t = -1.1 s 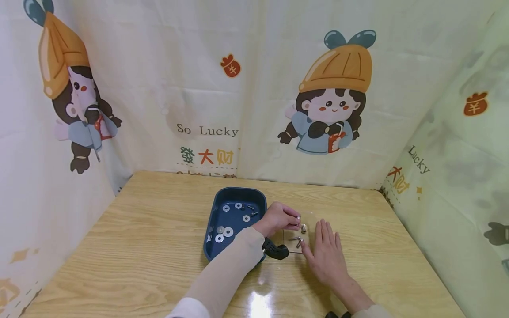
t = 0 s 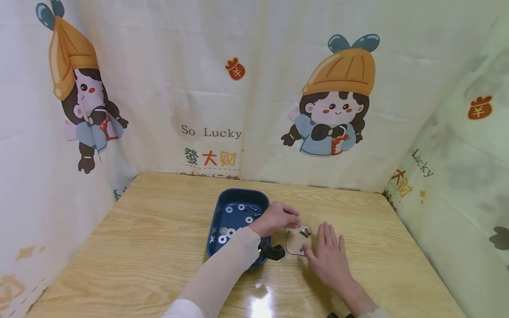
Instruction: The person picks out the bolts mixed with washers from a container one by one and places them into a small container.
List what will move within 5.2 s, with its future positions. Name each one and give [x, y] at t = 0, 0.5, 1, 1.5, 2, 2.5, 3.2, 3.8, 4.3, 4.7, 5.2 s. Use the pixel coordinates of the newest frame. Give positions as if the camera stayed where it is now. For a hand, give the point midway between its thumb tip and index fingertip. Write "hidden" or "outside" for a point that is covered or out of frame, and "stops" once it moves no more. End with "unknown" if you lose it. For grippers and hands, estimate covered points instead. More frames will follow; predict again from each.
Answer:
left hand: [301, 219] [289, 212] [270, 203] [254, 204] [251, 210] [256, 211] [258, 210] [262, 214] [264, 216] [263, 214] [262, 209]
right hand: [314, 237] [307, 230] [287, 228] [266, 230] [261, 236] [261, 236] unknown

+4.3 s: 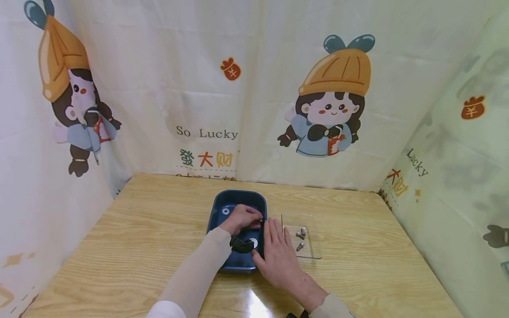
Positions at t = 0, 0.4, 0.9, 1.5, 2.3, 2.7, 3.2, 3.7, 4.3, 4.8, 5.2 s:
small silver bolt: [262, 221] [259, 220] [258, 214] [262, 212] [276, 212] [288, 218] [297, 225] [301, 230] [299, 238] stops
left hand: [261, 217] [260, 216] [259, 210] [264, 207] [279, 208] [292, 215] [302, 221] [305, 227] [302, 225] [294, 217] [281, 209]

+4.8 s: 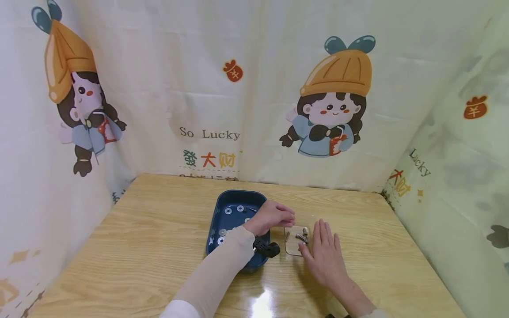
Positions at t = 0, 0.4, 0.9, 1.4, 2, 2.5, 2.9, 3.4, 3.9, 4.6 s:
small silver bolt: [253, 209] [253, 209] [253, 209] [253, 209] [253, 209] [257, 210] [261, 210] hidden hidden [260, 218]
left hand: [295, 216] [283, 209] [263, 203] [252, 204] [251, 206] [254, 206] [260, 209] [263, 213] stops
right hand: [309, 235] [294, 230] [273, 230] unknown

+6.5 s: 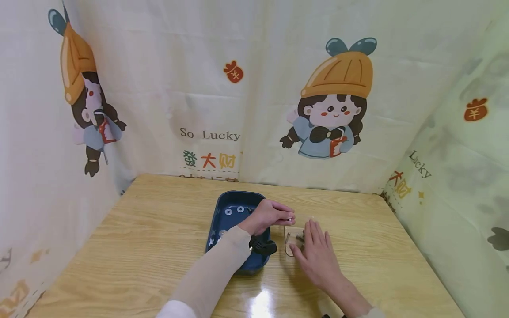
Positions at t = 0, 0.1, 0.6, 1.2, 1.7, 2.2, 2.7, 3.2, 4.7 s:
small silver bolt: [290, 220] [293, 221] [301, 227] [303, 233] [303, 240] [303, 240] [303, 240] hidden hidden
left hand: [294, 215] [296, 216] [304, 221] [306, 228] [304, 232] [298, 223] [289, 218] [278, 210] [244, 205]
right hand: [300, 236] [302, 236] [308, 239] stops

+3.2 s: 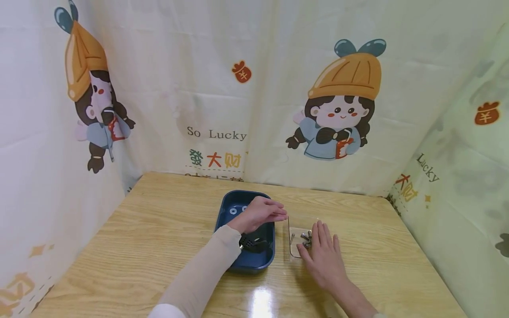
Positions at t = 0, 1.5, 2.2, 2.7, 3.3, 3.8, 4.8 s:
small silver bolt: [255, 210] [255, 210] [255, 210] [262, 209] [267, 211] stops
left hand: [284, 209] [249, 205] [251, 205] [258, 206] [267, 211] [268, 212] [269, 207]

